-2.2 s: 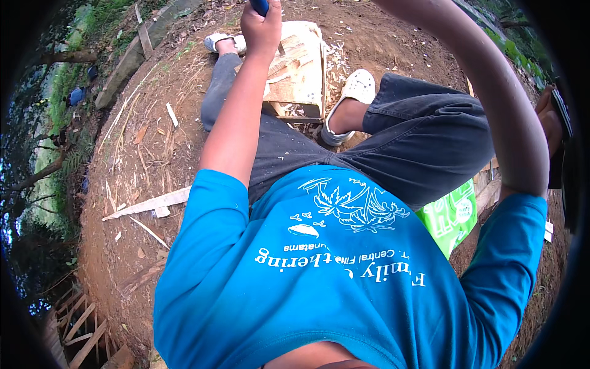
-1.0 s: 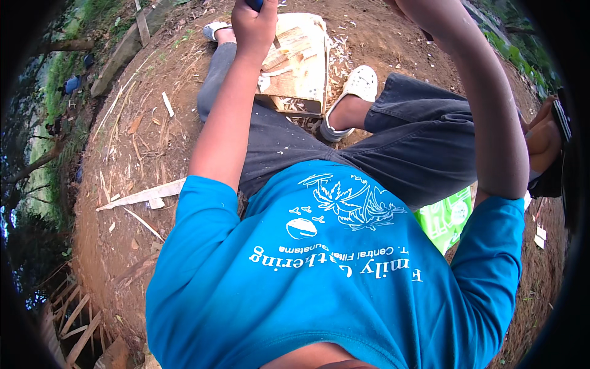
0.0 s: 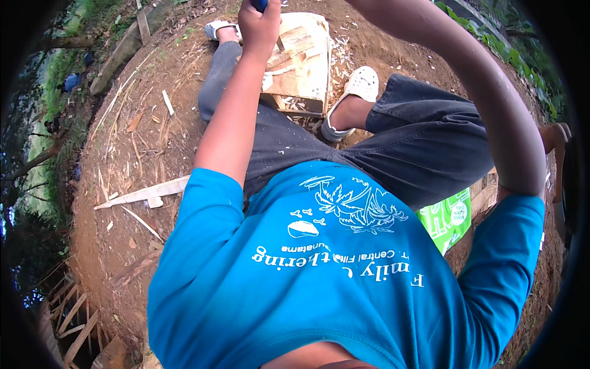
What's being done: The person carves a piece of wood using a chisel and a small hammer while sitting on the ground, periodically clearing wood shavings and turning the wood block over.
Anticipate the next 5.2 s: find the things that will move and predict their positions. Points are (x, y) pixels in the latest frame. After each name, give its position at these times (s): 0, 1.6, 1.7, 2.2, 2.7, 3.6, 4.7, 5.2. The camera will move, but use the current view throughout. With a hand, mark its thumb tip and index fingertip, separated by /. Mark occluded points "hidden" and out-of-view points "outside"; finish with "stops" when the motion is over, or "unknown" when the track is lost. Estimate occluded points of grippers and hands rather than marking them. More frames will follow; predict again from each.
blue-handled chisel: (265, 13) (259, 17) (255, 17) (247, 21) (241, 18) (246, 18) (226, 27) (225, 28)
small wooden-handled hammer: hidden hidden hidden hidden hidden hidden outside (351, 6)
left hand: outside outside/(262, 7) outside/(261, 7) (254, 0)/(254, 13) (251, 1)/(247, 15) outside/(253, 8) (226, 4)/(230, 20) (233, 6)/(231, 23)
right hand: outside outside outside outside outside outside (389, 25)/(385, 38) (376, 40)/(379, 51)

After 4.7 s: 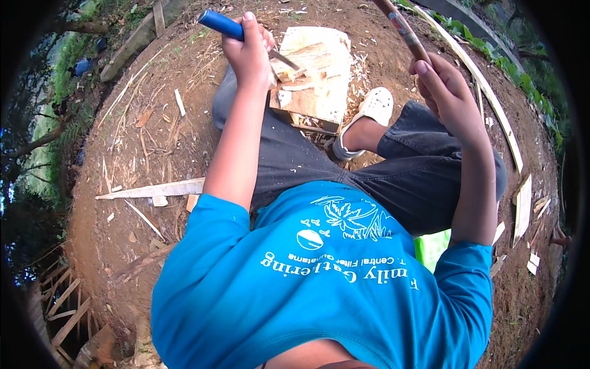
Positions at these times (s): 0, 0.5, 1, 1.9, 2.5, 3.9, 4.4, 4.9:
blue-handled chisel: (249, 40) (248, 41) (256, 38) (271, 25) (270, 23) (263, 42) (277, 56) (256, 61)
small wooden-handled hammer: (403, 30) (380, 35) (367, 31) outside outside (389, 39) (358, 45) (368, 30)
small carved wood piece: (301, 64) (301, 64) (301, 64) (301, 64) (301, 64) (301, 64) (303, 57) (287, 66)
left hand: (251, 14)/(253, 33) (258, 18)/(254, 36) (272, 19)/(265, 32) (288, 19)/(282, 31) (287, 18)/(283, 30) (230, 12)/(245, 31) (297, 74)/(274, 60) (283, 69)/(263, 71)
right hand: (416, 61)/(409, 72) (401, 74)/(401, 83) (389, 68)/(385, 74) (363, 3)/(363, 6) outside/(353, 2) (367, 71)/(377, 69) (331, 70)/(352, 73) (332, 51)/(353, 55)

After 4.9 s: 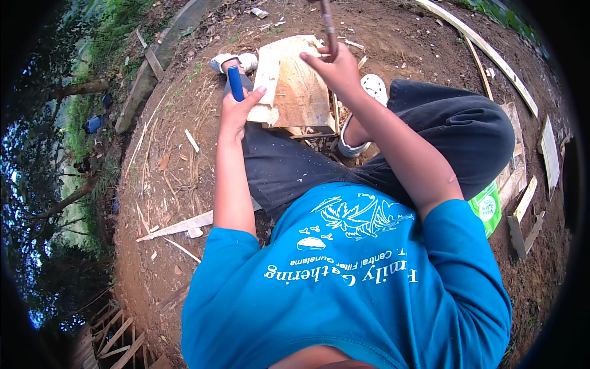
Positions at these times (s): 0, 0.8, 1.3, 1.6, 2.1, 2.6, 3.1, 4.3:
blue-handled chisel: (238, 90) (243, 109) (270, 108) (254, 101) (252, 105) (249, 97) (233, 89) (217, 35)
small wooden-handled hammer: (328, 26) (306, 27) (326, 27) (299, 35) (322, 33) (316, 37) (304, 26) (301, 32)
small carved wood piece: (265, 88) (272, 74) (299, 72) (290, 89) (281, 80) (276, 79) (265, 74) (272, 78)
left hand: (264, 90)/(247, 97) (286, 97)/(259, 89) (308, 102)/(279, 94) (299, 100)/(264, 99) (292, 94)/(262, 100) (292, 84)/(262, 89) (252, 75)/(241, 88) outside
right hand: (302, 58)/(325, 54) (295, 58)/(301, 59) (304, 53)/(316, 50) (290, 66)/(303, 66) (300, 48)/(308, 55) (293, 64)/(307, 62) (279, 57)/(297, 55) (287, 64)/(299, 59)

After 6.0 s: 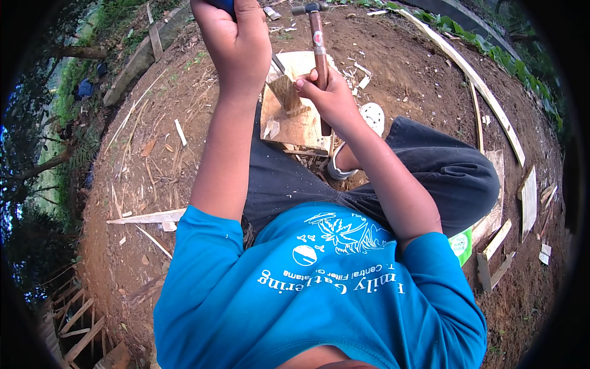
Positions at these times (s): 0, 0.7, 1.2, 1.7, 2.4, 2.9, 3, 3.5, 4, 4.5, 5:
blue-handled chisel: (242, 20) outside (249, 1) (253, 5) (260, 11) (245, 24) (247, 29) (225, 27) (221, 45) (253, 23) outside
small wooden-handled hammer: (320, 54) hidden hidden hidden hidden hidden hidden (303, 26) (299, 28) (305, 26) (288, 32)
small carved wood piece: (285, 92) (284, 100) (284, 100) (284, 100) (284, 100) (284, 100) (284, 100) (283, 90) (281, 89) (286, 93) (285, 66)
left hand: outside outside outside outside outside outside outside (211, 1)/(213, 10) (194, 25)/(200, 31) outside outside
right hand: (297, 83)/(310, 82) outside unknown

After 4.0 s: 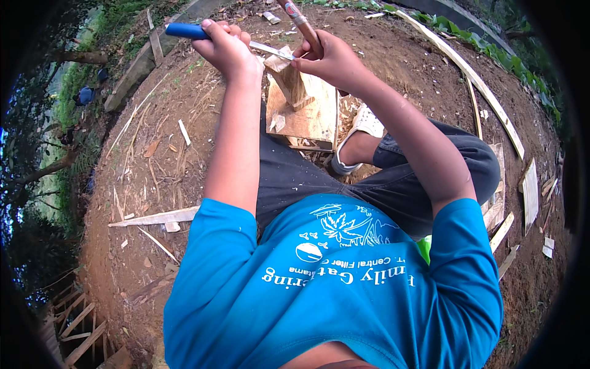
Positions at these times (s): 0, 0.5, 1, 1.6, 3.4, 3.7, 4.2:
blue-handled chisel: (230, 40) (264, 17) outside (245, 63) (294, 85) (288, 79) (294, 70)
small wooden-handled hammer: (303, 26) (309, 23) (292, 31) (316, 84) (390, 64) hidden hidden
small carved wood piece: (289, 80) (293, 83) (289, 63) (299, 122) (293, 135) stops
left hand: (205, 20)/(211, 26) outside outside (240, 46)/(238, 46) (276, 38)/(281, 59) (276, 37)/(281, 56) (292, 41)/(293, 58)
right hand: (293, 63)/(301, 53) (295, 47)/(304, 50) (277, 68)/(291, 48) (295, 124)/(317, 112) (392, 86)/(386, 92) (367, 1)/outside outside

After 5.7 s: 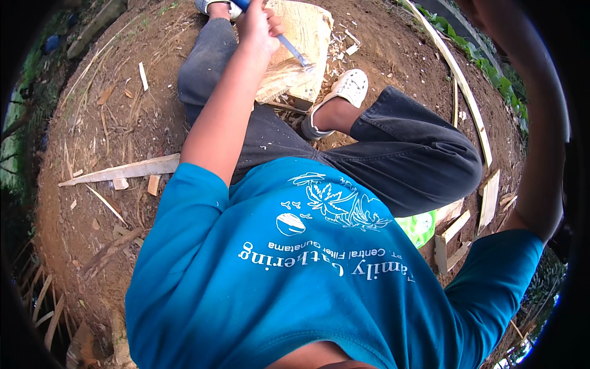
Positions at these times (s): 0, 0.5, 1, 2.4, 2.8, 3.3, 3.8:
blue-handled chisel: (265, 24) (270, 22) (294, 34) (263, 18) (267, 16) (272, 20) (278, 19)
left hand: outside/(266, 9) outside/(267, 8) (316, 33)/(305, 35) outside/(263, 11) outside/(271, 6) outside/(279, 5) outside/(298, 7)
right hand: outside outside/(427, 4) (431, 8)/(441, 34) (292, 47)/(312, 44) (291, 47)/(309, 45) (327, 2)/(332, 10) outside

